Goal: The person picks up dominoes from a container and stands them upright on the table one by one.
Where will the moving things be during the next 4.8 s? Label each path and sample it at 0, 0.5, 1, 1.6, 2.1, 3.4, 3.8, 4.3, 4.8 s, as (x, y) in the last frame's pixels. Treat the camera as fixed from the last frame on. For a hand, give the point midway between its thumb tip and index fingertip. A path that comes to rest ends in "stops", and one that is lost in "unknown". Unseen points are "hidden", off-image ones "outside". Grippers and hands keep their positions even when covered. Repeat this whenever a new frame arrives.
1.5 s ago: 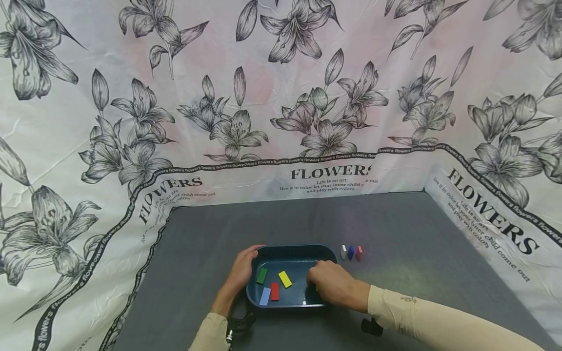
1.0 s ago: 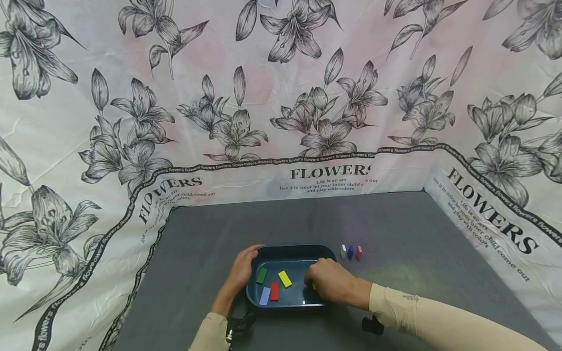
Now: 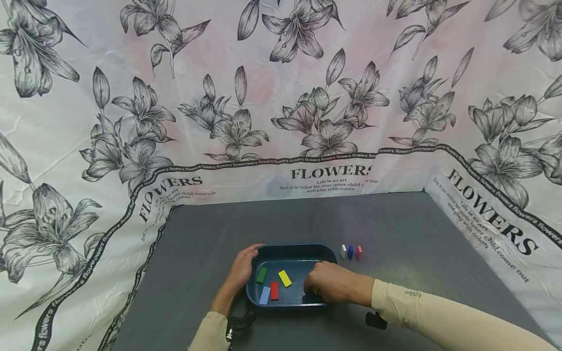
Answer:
yellow domino: hidden hidden hidden (315, 274) (314, 271) (327, 245) (334, 236) (352, 227) (364, 226)
right hand: (313, 292) (313, 294) (313, 290) (315, 271) (315, 268) (329, 243) (337, 236) (353, 225) (367, 221)

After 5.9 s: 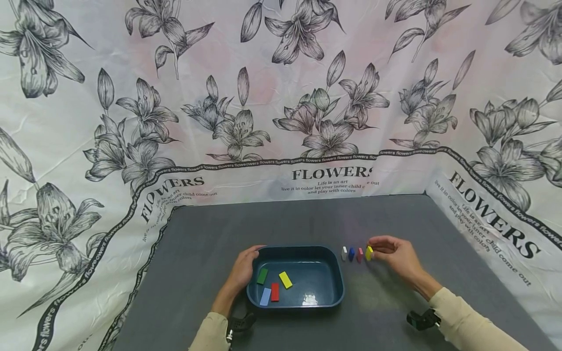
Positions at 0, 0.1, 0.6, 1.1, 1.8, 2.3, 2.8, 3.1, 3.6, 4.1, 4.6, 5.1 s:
right hand: (372, 246) (371, 247) (370, 248) (372, 249) (374, 246) (374, 236) (364, 230) (357, 230) (340, 233) (324, 239) (310, 250) (294, 260)

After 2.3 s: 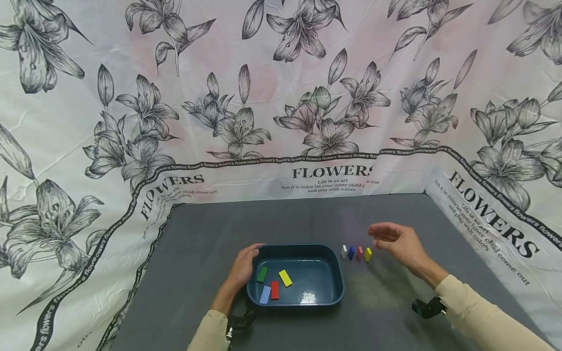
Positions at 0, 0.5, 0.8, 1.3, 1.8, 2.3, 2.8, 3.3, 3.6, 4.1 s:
right hand: (374, 235) (364, 229) (357, 229) (341, 232) (325, 238) (310, 249) (295, 259) (288, 267) (287, 269) (286, 273)

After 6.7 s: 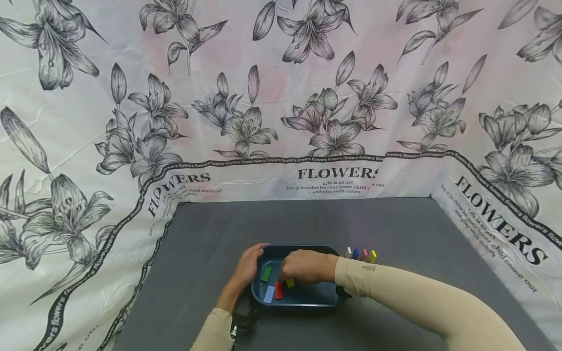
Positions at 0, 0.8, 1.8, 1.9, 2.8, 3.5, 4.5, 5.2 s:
yellow domino: (291, 282) (292, 282) (292, 278) (292, 276) (305, 258) (327, 245) (353, 254) (356, 262)
right hand: (291, 282) (293, 281) (294, 278) (294, 277) (307, 260) (329, 248) (359, 254) (359, 263)

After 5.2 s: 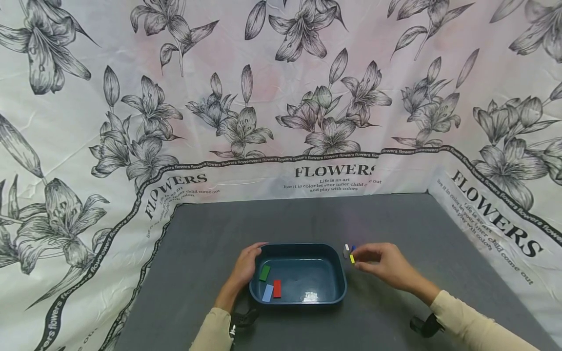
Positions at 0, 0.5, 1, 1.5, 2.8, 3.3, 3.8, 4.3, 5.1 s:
yellow domino: (352, 259) (350, 268) (349, 271) (348, 273) stops
right hand: (356, 260) (354, 268) (353, 271) stops

